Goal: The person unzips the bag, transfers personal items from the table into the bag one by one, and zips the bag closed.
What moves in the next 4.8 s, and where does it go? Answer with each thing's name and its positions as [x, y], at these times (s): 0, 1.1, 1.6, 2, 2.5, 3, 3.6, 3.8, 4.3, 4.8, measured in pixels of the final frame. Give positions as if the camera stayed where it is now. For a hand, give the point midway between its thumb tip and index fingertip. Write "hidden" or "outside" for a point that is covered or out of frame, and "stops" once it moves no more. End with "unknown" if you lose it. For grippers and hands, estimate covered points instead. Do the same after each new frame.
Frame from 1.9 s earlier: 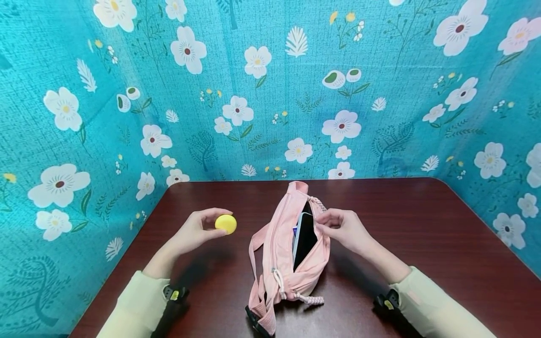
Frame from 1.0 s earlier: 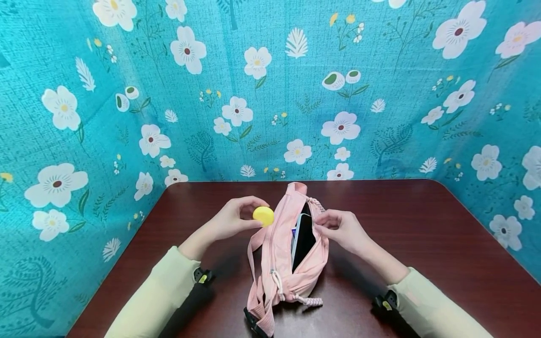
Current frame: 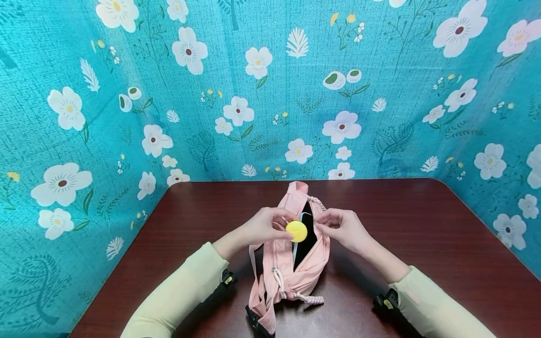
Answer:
small round yellow container: [296, 231] [308, 261] stops
left hand: [300, 231] [313, 245] [300, 212] [305, 195] [305, 199] [303, 205] [297, 195] stops
right hand: [320, 226] [321, 226] [321, 226] [321, 226] [322, 226] [321, 227] [322, 227] [322, 227] [320, 225] [320, 203]

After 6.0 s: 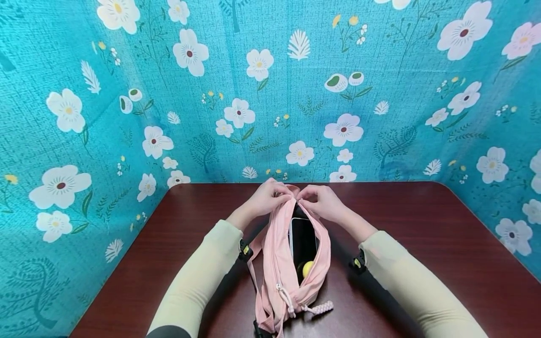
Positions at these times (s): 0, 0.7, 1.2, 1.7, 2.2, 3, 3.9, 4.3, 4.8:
right hand: [304, 201] [305, 201] [305, 202] [306, 202] [308, 206] [310, 222] [311, 251] [312, 273] [313, 289]

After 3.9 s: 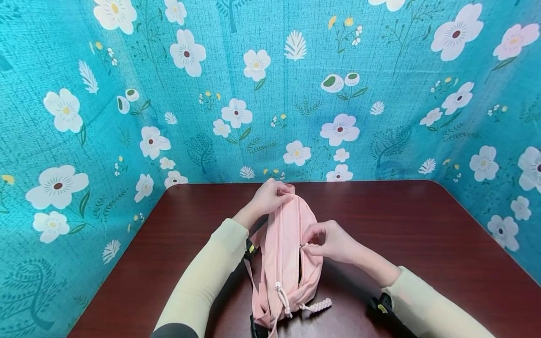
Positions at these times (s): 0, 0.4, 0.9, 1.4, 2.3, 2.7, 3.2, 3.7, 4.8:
left hand: [298, 196] [296, 197] [295, 198] [295, 198] [294, 196] [285, 202] [279, 243] [279, 283] [277, 291]
right hand: [309, 249] [310, 271] [311, 286] [307, 287] [307, 275] [314, 239] [317, 205] [310, 199] [311, 206]

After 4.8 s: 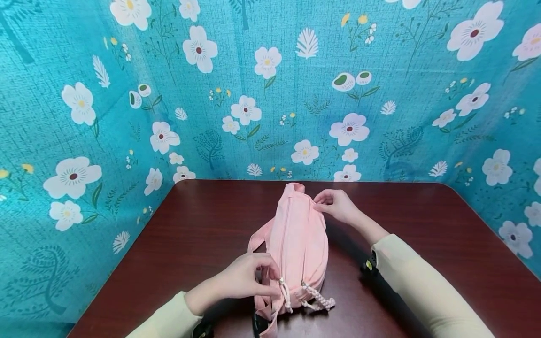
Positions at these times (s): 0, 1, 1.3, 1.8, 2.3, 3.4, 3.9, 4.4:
pink zippered waist bag: [298, 249] [301, 247] [301, 247] [304, 245] [307, 241] [309, 239] [314, 239] [314, 238]
left hand: [282, 289] [276, 280] [274, 281] [271, 270] [269, 246] [268, 229] [270, 222] [272, 219]
right hand: [319, 205] [331, 204] [322, 202] [331, 208] [348, 213] [358, 229] [364, 236] [365, 239]

